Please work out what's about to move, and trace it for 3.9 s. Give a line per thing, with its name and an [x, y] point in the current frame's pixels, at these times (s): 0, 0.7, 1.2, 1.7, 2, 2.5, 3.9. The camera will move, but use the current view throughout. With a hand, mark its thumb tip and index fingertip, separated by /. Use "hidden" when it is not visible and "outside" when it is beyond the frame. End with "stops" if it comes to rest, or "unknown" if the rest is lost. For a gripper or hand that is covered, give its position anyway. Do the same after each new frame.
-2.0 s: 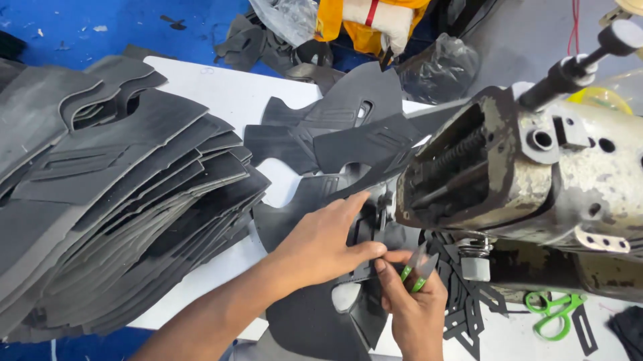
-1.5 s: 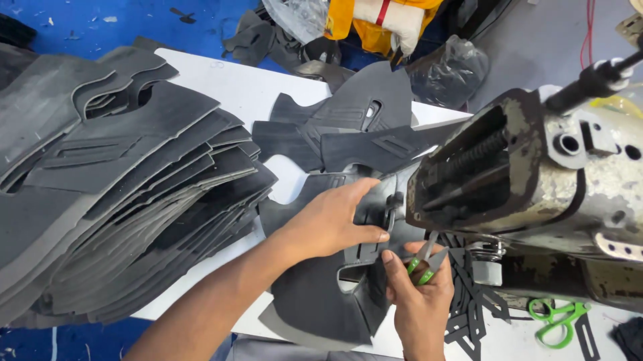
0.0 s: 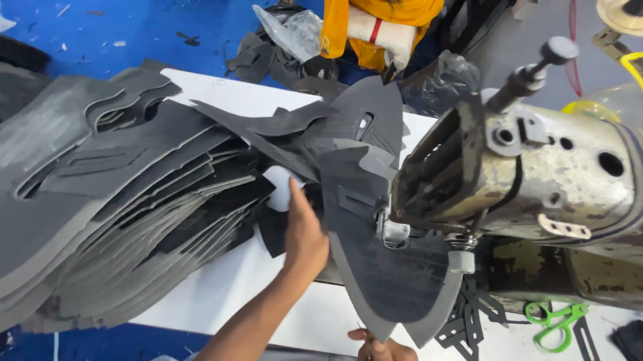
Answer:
green-handled thread snips: hidden hidden hidden [308, 248] [306, 246] [309, 249] [425, 310]
dark grey shoe upper panel: [377, 246] [382, 250] [383, 251] [382, 253] [383, 254] [384, 252] [395, 254]
dark grey shoe upper panel: [266, 132] [273, 154] [274, 154] [275, 151] [277, 151] [275, 152] [314, 76]
left hand: [327, 204]/[293, 175] [302, 228]/[294, 194] [296, 229]/[290, 198] [293, 228]/[290, 197] [291, 227]/[291, 201] [290, 232]/[288, 205] [376, 237]/[368, 200]

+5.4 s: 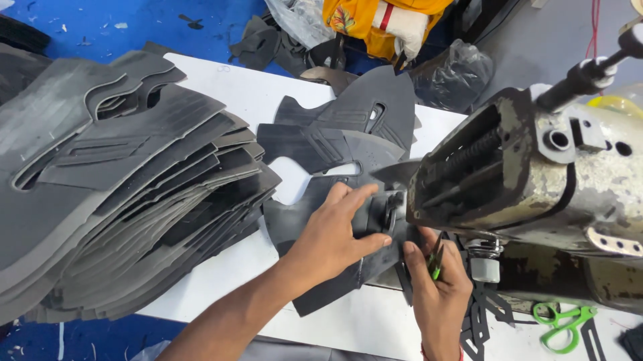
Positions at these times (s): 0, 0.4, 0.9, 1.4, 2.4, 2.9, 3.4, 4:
green-handled thread snips: [435, 261] [436, 241] [427, 292] [440, 278] [437, 247] [434, 276] [431, 305] [447, 273]
dark grey shoe upper panel: [367, 246] [362, 223] [355, 253] [369, 271] [357, 229] [385, 211] [383, 252] [374, 234]
left hand: [386, 242]/[373, 185] [375, 197]/[369, 169] [405, 337]/[412, 334] [379, 255]/[370, 212] [382, 200]/[399, 167] [389, 190]/[395, 167] [375, 239]/[374, 230] [370, 252]/[370, 200]
right hand: [410, 248]/[419, 233] [414, 227]/[416, 221] [399, 287]/[417, 250] [411, 268]/[421, 241] [417, 237]/[418, 230] [442, 248]/[449, 234] [406, 291]/[416, 276] [423, 265]/[428, 247]

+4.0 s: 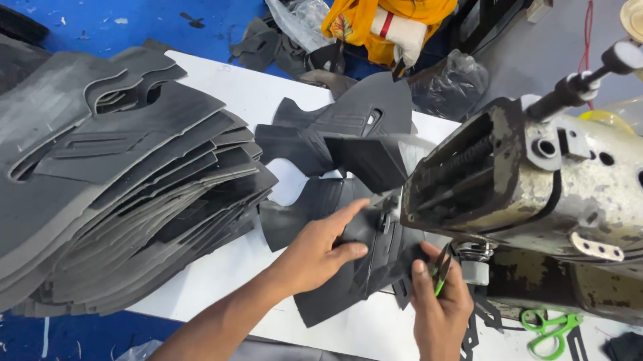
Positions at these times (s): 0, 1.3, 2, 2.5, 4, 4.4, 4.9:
green-handled thread snips: [440, 273] hidden [514, 272] [500, 311] outside outside [415, 354]
dark grey shoe upper panel: [370, 233] [386, 179] stops
dark grey shoe upper panel: [76, 143] [76, 143] [90, 142] hidden [394, 326] [393, 329] [388, 324]
small black slotted trim piece: hidden hidden hidden [458, 289] [386, 334] [381, 331] [376, 325]
left hand: [365, 250]/[366, 199] [306, 204]/[308, 163] [42, 171]/outside unknown
right hand: [416, 264]/[422, 247] [423, 226]/[417, 209] [491, 258]/[504, 251] [473, 300]/[477, 286] [400, 358]/[409, 343] [420, 357]/[413, 336] [383, 352]/[385, 324]

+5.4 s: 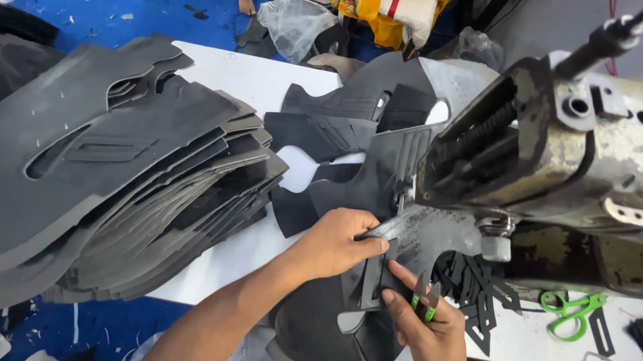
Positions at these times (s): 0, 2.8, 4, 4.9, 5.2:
green-handled thread snips: [423, 301] [376, 341] [329, 235] [452, 256] [450, 250]
dark grey shoe upper panel: [397, 150] [285, 117] [284, 122] [328, 91] [328, 91]
dark grey shoe upper panel: [382, 276] [389, 225] [399, 229] [382, 256] [378, 256]
small black slotted trim piece: [376, 273] [370, 188] [374, 199] hidden hidden
left hand: [384, 247]/[374, 244] [337, 182]/[302, 150] [299, 211]/[295, 208] [393, 241]/[382, 205] [395, 240]/[381, 206]
right hand: [387, 301]/[393, 270] [353, 341]/[361, 336] [336, 212]/[319, 224] [417, 246]/[429, 221] [419, 243]/[426, 219]

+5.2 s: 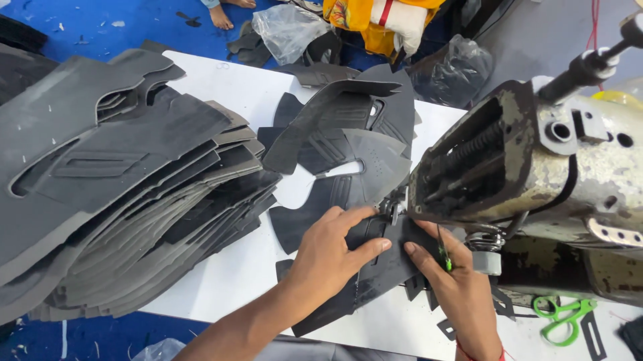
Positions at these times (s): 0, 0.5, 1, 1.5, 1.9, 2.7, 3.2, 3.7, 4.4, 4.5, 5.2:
green-handled thread snips: [444, 256] [427, 280] [436, 248] [463, 275] [440, 274] [444, 261] [449, 239] [452, 264] [458, 298] [435, 304] [450, 271]
dark grey shoe upper panel: [372, 263] [370, 260] [368, 243] [366, 214] [358, 234] [370, 260] [365, 233] [359, 213] [399, 238] [388, 239] [381, 224]
left hand: [389, 247]/[375, 212] [381, 253]/[371, 206] [387, 230]/[371, 180] [364, 205]/[346, 224] [394, 290]/[391, 274] [378, 236]/[369, 195] [381, 204]/[382, 165] [397, 192]/[423, 175] [380, 244]/[378, 227] [376, 233]/[375, 220] [377, 243]/[370, 194]
right hand: [412, 249]/[420, 224] [401, 262]/[411, 236] [413, 235]/[418, 228] [442, 249]/[454, 236] [409, 267]/[423, 233] [419, 250]/[426, 226] [424, 226]/[420, 222] [467, 238]/[466, 223] [428, 285]/[437, 271] [408, 291]/[415, 277] [423, 260]/[432, 243]

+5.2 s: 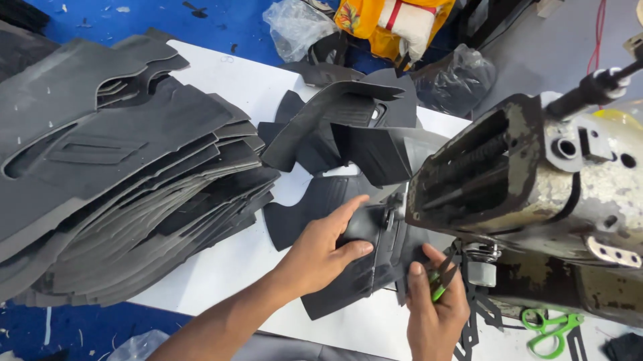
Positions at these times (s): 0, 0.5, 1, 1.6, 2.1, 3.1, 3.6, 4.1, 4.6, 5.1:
green-handled thread snips: [440, 279] [443, 250] hidden hidden [497, 271] [484, 314] [476, 317] [479, 338] outside outside
dark grey shoe upper panel: [374, 229] [371, 201] [383, 163] [371, 177] [371, 184] [388, 198] stops
dark grey shoe upper panel: [76, 144] [76, 144] [76, 144] [76, 144] [76, 144] [73, 141] [58, 121] [193, 209] [387, 335] [391, 317]
small black slotted trim piece: hidden hidden hidden hidden hidden hidden [450, 287] [445, 300] [421, 331] [387, 336]
left hand: [371, 248]/[367, 198] [372, 210]/[374, 165] [373, 196]/[367, 152] [283, 274]/[274, 237] [308, 262]/[308, 236] [40, 154]/outside [24, 132]/outside unknown
right hand: [414, 267]/[424, 250] [421, 232]/[420, 234] [415, 224]/[417, 205] [403, 226]/[403, 207] [473, 269]/[487, 253] [462, 299]/[476, 301] [450, 301]/[465, 298] [449, 319]/[455, 314] [429, 348]/[439, 337] [393, 349]/[404, 336]

